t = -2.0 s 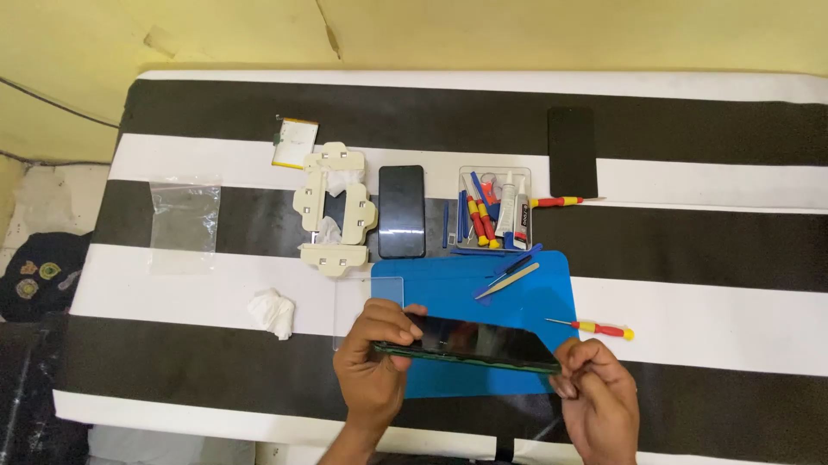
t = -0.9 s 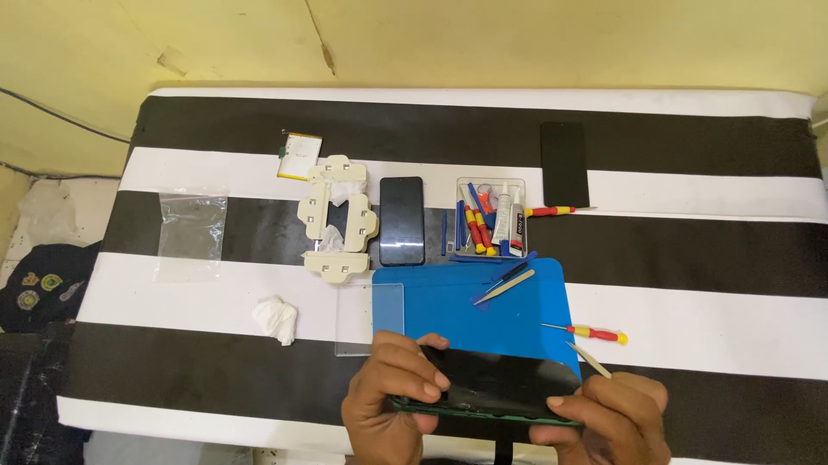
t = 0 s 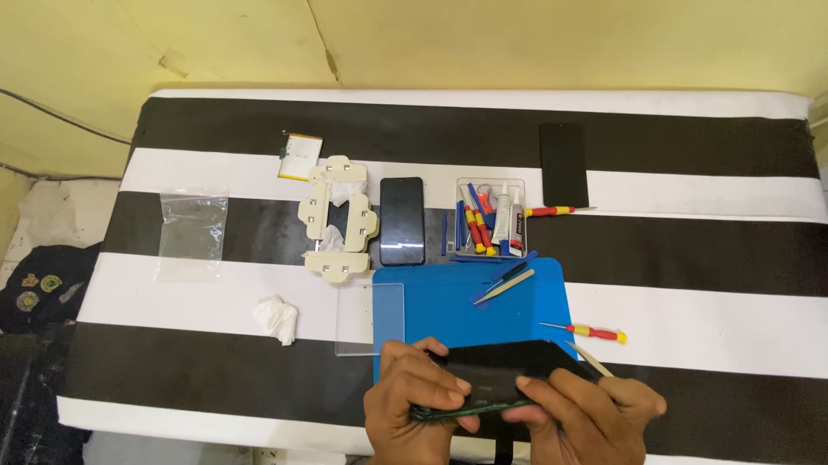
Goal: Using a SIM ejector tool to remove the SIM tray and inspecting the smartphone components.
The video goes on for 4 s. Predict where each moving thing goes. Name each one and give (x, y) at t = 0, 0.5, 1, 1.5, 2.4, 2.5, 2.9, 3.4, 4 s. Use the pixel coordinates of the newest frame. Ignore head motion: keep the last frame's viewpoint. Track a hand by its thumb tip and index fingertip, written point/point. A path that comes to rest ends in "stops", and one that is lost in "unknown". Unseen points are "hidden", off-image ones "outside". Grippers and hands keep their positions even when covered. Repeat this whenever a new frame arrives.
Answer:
green smartphone: (494, 378) (502, 353) (478, 343) (479, 370) (499, 388) (487, 381) (473, 365) (470, 360) (484, 349)
left hand: (494, 392)/(455, 403) (449, 349)/(430, 308) (474, 352)/(461, 318) (475, 357)/(465, 320) (485, 366)/(489, 365) (471, 351)/(473, 358) (452, 330)/(455, 346) (467, 322)/(473, 320) (485, 350)/(469, 315)
right hand: (514, 406)/(527, 381) (526, 373)/(539, 370) (510, 389)/(501, 377) (503, 374)/(506, 375) (518, 387)/(512, 372) (516, 382)/(510, 370) (494, 384)/(513, 403) (488, 377)/(507, 397) (507, 362)/(512, 380)

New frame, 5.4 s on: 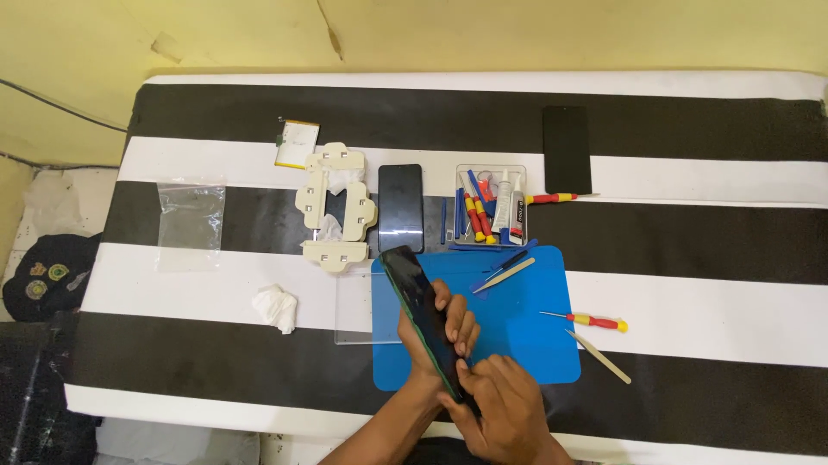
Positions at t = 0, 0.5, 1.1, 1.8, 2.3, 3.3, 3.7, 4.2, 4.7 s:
green smartphone: (427, 325) (434, 334) (457, 339) (469, 345) (470, 344) (465, 337) (466, 342) (462, 334) (462, 333)
black SIM tray: hidden hidden (518, 341) (505, 316) (504, 316) (523, 323) (522, 364) (524, 373) (520, 374)
left hand: (420, 286)/(443, 311) (410, 290)/(440, 314) (440, 315)/(463, 325) (450, 317)/(462, 334) (450, 319)/(463, 332) (448, 317)/(454, 327) (453, 348)/(451, 345) (439, 341)/(452, 347) (442, 334)/(455, 335)
right hand: (440, 397)/(457, 376) (439, 404)/(464, 393) (533, 327)/(535, 323) (524, 320)/(532, 311) (516, 321)/(525, 320) (540, 328)/(546, 319) (540, 361)/(544, 355) (541, 368)/(549, 366) (536, 366)/(541, 369)

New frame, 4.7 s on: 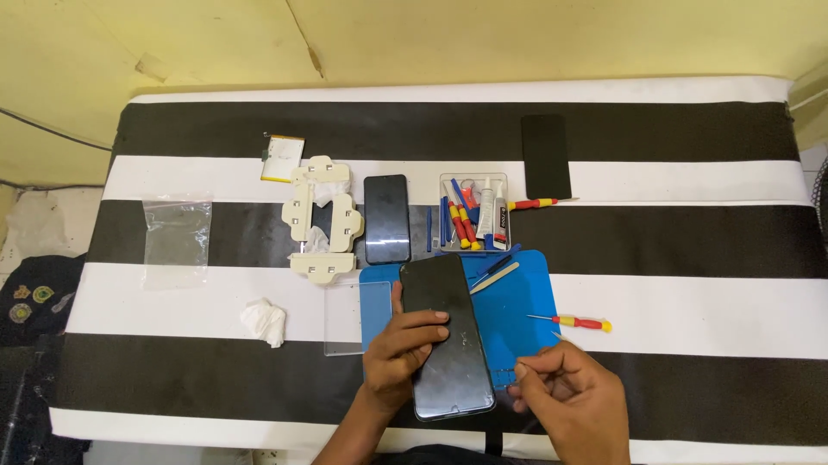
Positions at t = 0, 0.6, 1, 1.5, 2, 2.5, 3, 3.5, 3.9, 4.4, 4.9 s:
green smartphone: (445, 338) (447, 346) (451, 370) (461, 366) (465, 366) (460, 368) (478, 385) (472, 398) (470, 392) (435, 395) (464, 375)
black SIM tray: (505, 377) (485, 384) (487, 388) (502, 367) (505, 368) (502, 378) (553, 353) (587, 337) (556, 337) (515, 338) (515, 338)
left hand: (426, 340)/(438, 341) (421, 344)/(430, 341) (461, 352)/(454, 354) (472, 373)/(466, 366) (474, 374)/(477, 361) (467, 374)/(463, 368) (451, 379)/(448, 368) (436, 391)/(437, 381) (431, 395)/(433, 375) (427, 389)/(439, 391) (450, 418)/(448, 375)
right hand: (519, 369)/(525, 372) (501, 390)/(495, 379) (496, 386)/(502, 382) (510, 370)/(515, 365) (512, 377)/(516, 369) (506, 385)/(511, 379) (537, 455)/(537, 434) (610, 336)/(617, 337) (529, 341)/(530, 325) (441, 415)/(454, 387) (483, 410)/(478, 386)

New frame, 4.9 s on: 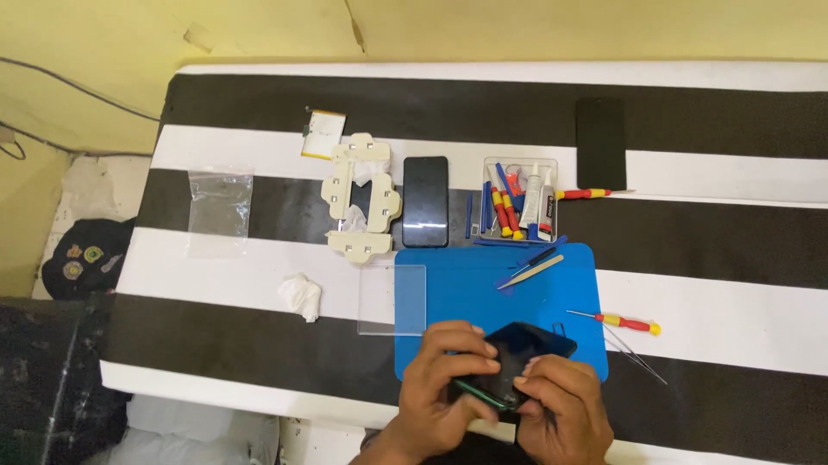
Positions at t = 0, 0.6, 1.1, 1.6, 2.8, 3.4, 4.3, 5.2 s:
green smartphone: (510, 368) (497, 344) (493, 348) (492, 344) (492, 345) (499, 359) stops
left hand: (496, 412)/(494, 366) (484, 375)/(497, 374) (475, 361)/(493, 366) (469, 371)/(481, 359) (470, 370)/(494, 363) (480, 355)/(489, 346) (472, 358)/(488, 358) (466, 356)/(480, 355)
right hand: (528, 405)/(521, 379) (502, 412)/(509, 392) (496, 391)/(502, 380) (503, 385)/(508, 371) (496, 394)/(499, 365) (493, 363)/(500, 349) (501, 372)/(509, 356) (509, 363)/(509, 360)

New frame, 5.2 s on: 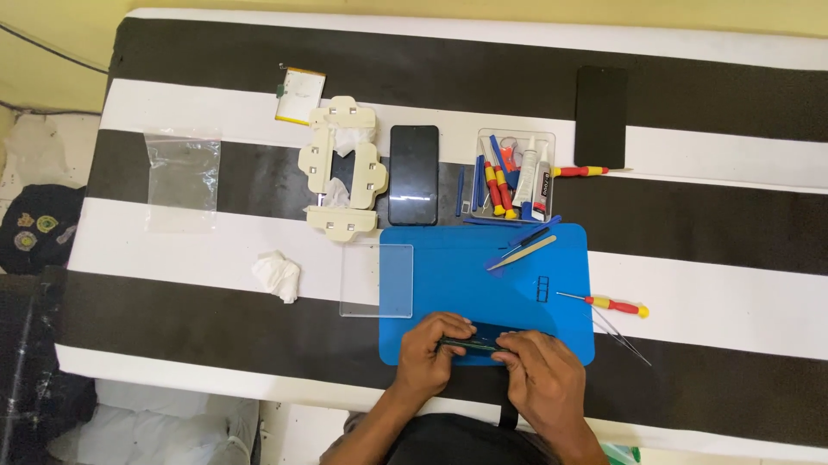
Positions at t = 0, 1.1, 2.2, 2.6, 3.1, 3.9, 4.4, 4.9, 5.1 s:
green smartphone: (483, 342) (482, 338) (520, 346) (515, 343) (522, 355) (506, 355) (501, 349) (517, 337) (495, 334)
left hand: (454, 341)/(468, 337) (458, 340)/(471, 332) (504, 346)/(500, 334) (494, 333)/(511, 338) (500, 350)/(509, 352) (485, 385)/(500, 376) (489, 389)/(502, 379) (501, 370)/(480, 296) (464, 337)/(465, 326)
right hand: (497, 347)/(498, 343) (498, 343)/(498, 337) (538, 357)/(546, 346) (537, 358)/(542, 352) (565, 385)/(560, 376) (518, 385)/(524, 381) (513, 405)/(512, 380) (576, 346)/(567, 345) (555, 345)/(549, 339)

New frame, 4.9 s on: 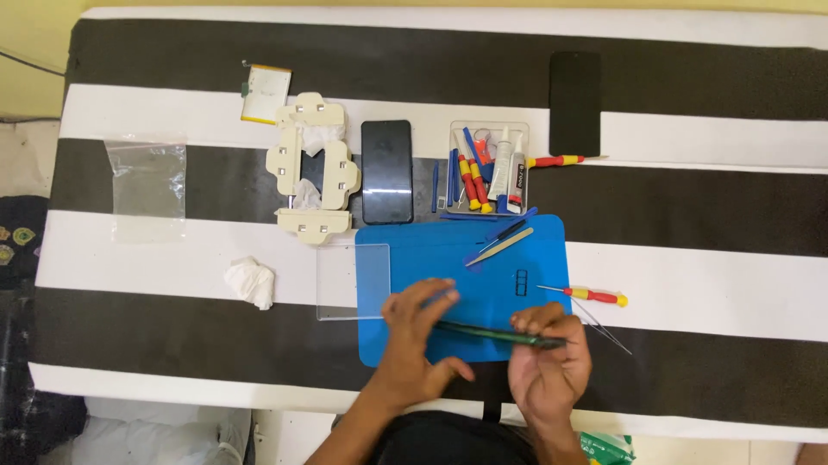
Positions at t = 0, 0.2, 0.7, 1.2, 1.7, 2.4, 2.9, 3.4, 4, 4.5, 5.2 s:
green smartphone: (494, 335) (475, 331) (473, 321) (460, 326) (474, 330) (479, 331) (479, 331) (469, 333) (462, 335) (472, 335) (455, 333)
black SIM tray: (521, 282) (521, 282) (521, 282) (519, 283) (455, 331) (443, 336) (442, 338) (471, 328) (461, 331) hidden hidden
left hand: (479, 369)/(455, 296) (444, 336)/(445, 325) (429, 313)/(445, 311) (433, 327)/(434, 319) (446, 330)/(449, 329) (441, 338)/(451, 329) (447, 333)/(454, 326) (461, 338)/(458, 330) (460, 338)/(458, 331) (451, 341)/(455, 332) (457, 335)/(455, 336)
right hand: (552, 341)/(545, 341) (534, 340)/(529, 334) (522, 292)/(531, 266) (520, 279)/(523, 274) (458, 342)/(465, 338) (452, 348)/(445, 344) (456, 355)/(448, 347) (479, 347)/(470, 327) (478, 343)/(466, 331) (486, 348)/(463, 335) (466, 332)/(448, 331)

